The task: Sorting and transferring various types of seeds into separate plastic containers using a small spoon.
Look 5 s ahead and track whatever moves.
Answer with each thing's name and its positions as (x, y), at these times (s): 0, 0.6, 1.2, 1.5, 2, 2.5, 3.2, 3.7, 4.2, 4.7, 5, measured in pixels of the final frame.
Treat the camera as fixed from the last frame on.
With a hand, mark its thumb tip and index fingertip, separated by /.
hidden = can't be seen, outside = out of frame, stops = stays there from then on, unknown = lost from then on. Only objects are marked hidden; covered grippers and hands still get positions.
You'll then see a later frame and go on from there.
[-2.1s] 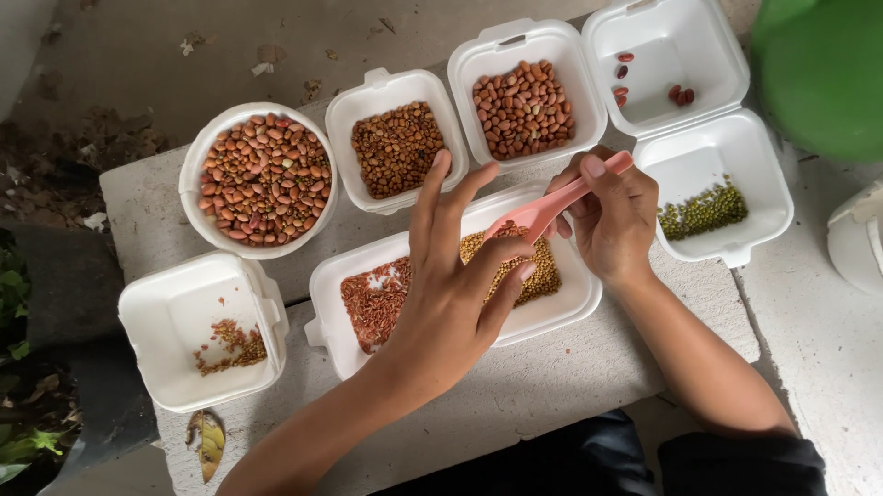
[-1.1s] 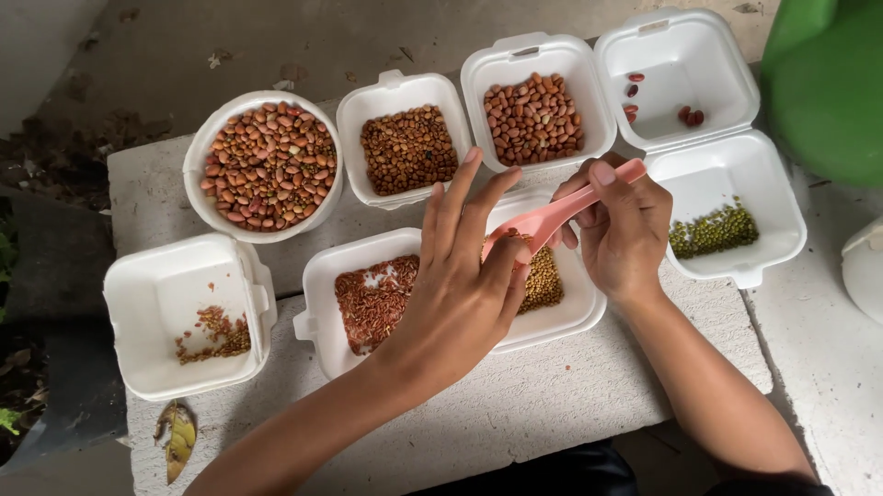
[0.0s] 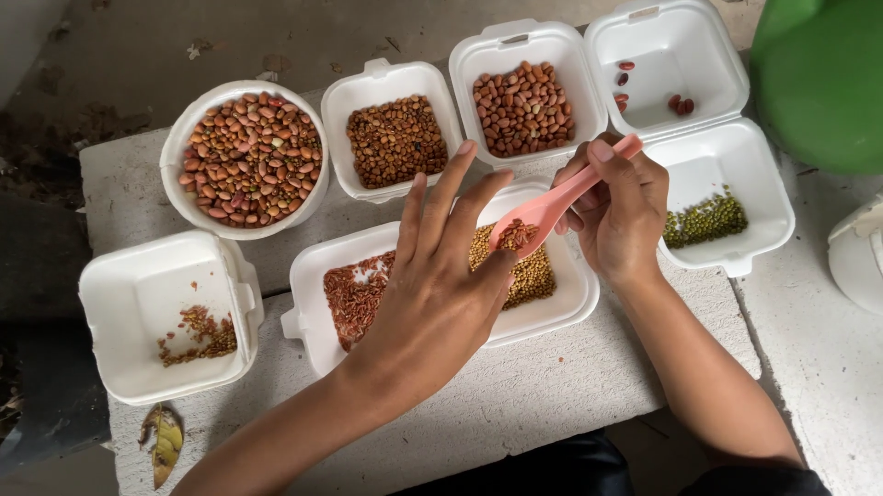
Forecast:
left hand: (510, 265)/(489, 285) (497, 261)/(488, 269) (510, 250)/(473, 279) (507, 248)/(488, 269) (506, 248)/(482, 274) (506, 247)/(496, 253) (504, 247)/(481, 280) (501, 243)/(480, 271) (497, 245)/(476, 273) (509, 254)/(491, 265) (510, 254)/(494, 254)

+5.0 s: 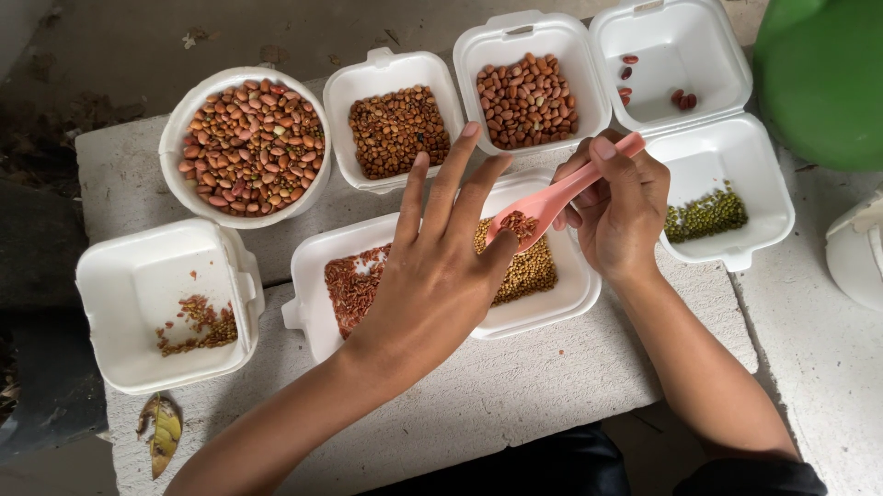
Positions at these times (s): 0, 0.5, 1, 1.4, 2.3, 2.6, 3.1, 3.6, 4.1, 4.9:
left hand: (514, 245)/(498, 245) (527, 258)/(513, 233) (516, 292)/(517, 245) (514, 269)/(497, 255) (512, 262)/(492, 254) (500, 266)/(496, 240) (498, 264)/(489, 252) (522, 284)/(507, 274) (497, 259)/(498, 251) (500, 256)/(508, 241)

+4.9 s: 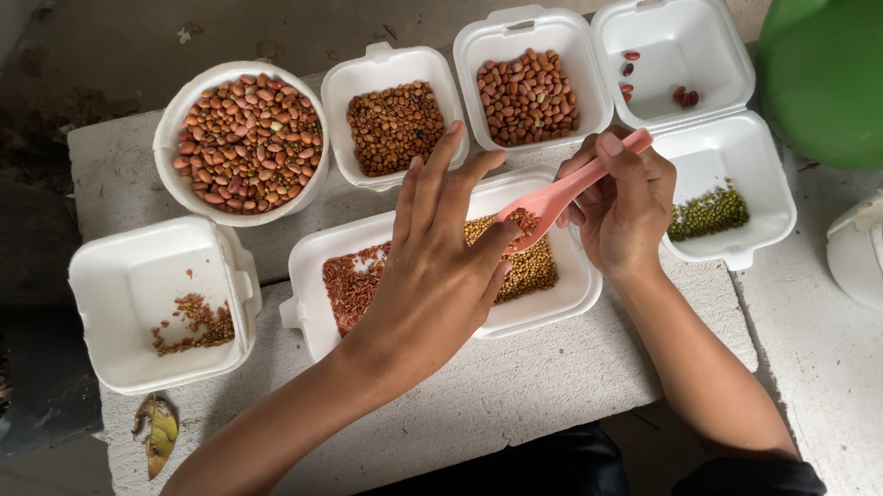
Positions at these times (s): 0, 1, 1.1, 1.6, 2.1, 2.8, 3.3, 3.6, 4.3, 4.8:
left hand: (501, 254)/(510, 239) (506, 247)/(497, 242) (505, 250)/(499, 243) (498, 242)/(478, 261) (507, 248)/(488, 258) (500, 259)/(500, 233) (507, 253)/(499, 246) (511, 260)/(506, 240) (490, 241)/(480, 257) (500, 266)/(502, 249)

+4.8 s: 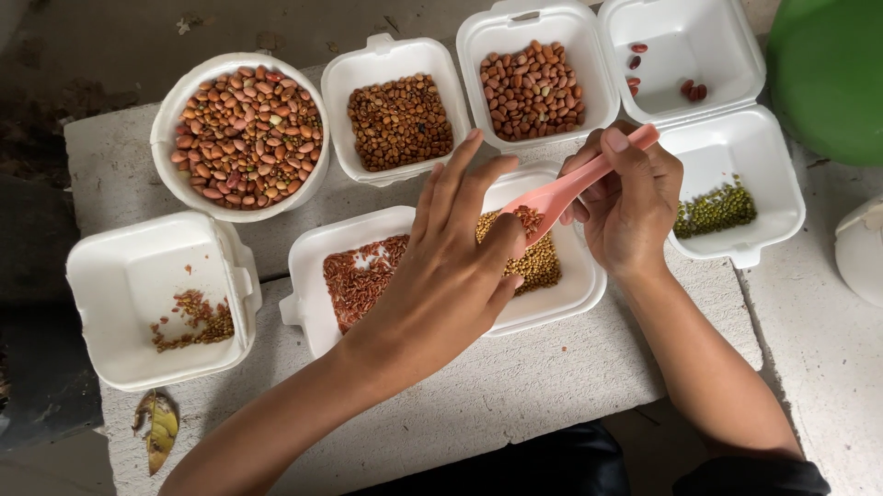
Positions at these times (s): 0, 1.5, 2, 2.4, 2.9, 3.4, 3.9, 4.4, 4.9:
pink plastic spoon: (566, 189) (562, 190) (562, 189) (563, 191) (504, 220) (446, 231) (441, 242) stops
left hand: (504, 263)/(506, 246) (520, 253)/(514, 234) (529, 284)/(538, 225) (505, 259)/(493, 234) (337, 249)/(377, 224) (365, 323)/(362, 271) (375, 340)/(370, 307) (376, 341)/(371, 314) (377, 347)/(370, 304)
right hand: (610, 135)/(576, 176) (603, 137)/(581, 181) (606, 137)/(578, 181) (607, 136)/(576, 175) (533, 159)/(510, 204) (474, 173)/(457, 220) (465, 197)/(454, 233) (477, 198)/(460, 233) (476, 200)/(456, 229)

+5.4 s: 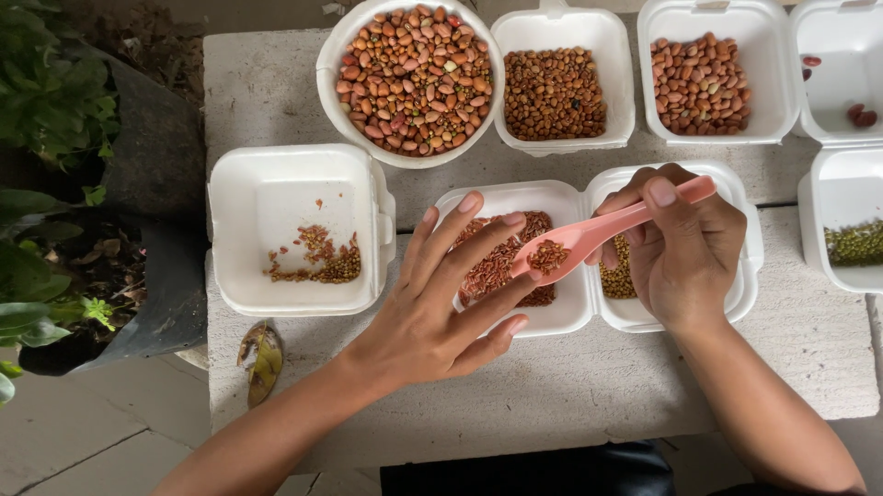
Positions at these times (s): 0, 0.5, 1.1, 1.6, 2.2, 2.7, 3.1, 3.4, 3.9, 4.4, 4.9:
left hand: (521, 318)/(533, 277) (520, 313)/(532, 274) (520, 307)/(524, 279) (520, 314)/(519, 288) (521, 316)/(520, 285) (526, 317)/(522, 286) (516, 306)/(524, 296) (529, 297)/(524, 299) (505, 299)/(511, 294) (521, 302)/(519, 294) (520, 303)/(524, 290)
right hand: (658, 187)/(616, 212) (654, 189)/(617, 221) (647, 191)/(609, 226) (646, 192)/(611, 226) (643, 194)/(606, 230) (642, 194)/(608, 228) (642, 194)/(605, 228) (636, 195)/(597, 224) (643, 194)/(604, 225) (647, 192)/(609, 229) (640, 196)/(604, 227)

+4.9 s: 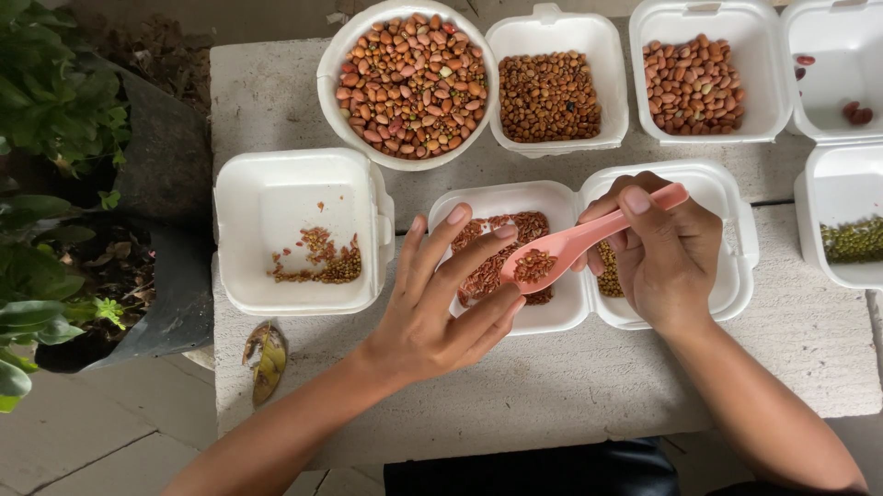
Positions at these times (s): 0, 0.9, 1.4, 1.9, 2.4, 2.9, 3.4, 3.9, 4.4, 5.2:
pink plastic spoon: (585, 236) (583, 239) (636, 220) (729, 206) (756, 209) (751, 212) (745, 214) (737, 216) stops
left hand: (516, 302)/(519, 289) (528, 295)/(515, 284) (587, 281)/(567, 280) (681, 269)/(672, 259) (684, 279)/(693, 259) (698, 276)/(708, 243) (713, 280)/(675, 258) (715, 283)/(665, 266) (718, 286)/(687, 257) (717, 277)/(694, 250)
right hand: (632, 195)/(598, 226) (630, 197)/(597, 229) (686, 166)/(641, 193) (781, 151)/(741, 187) (814, 158)/(756, 187) (806, 162)/(748, 196) (796, 165)/(745, 200) (789, 168)/(734, 198) (793, 167)/(740, 200) (790, 169)/(734, 195)

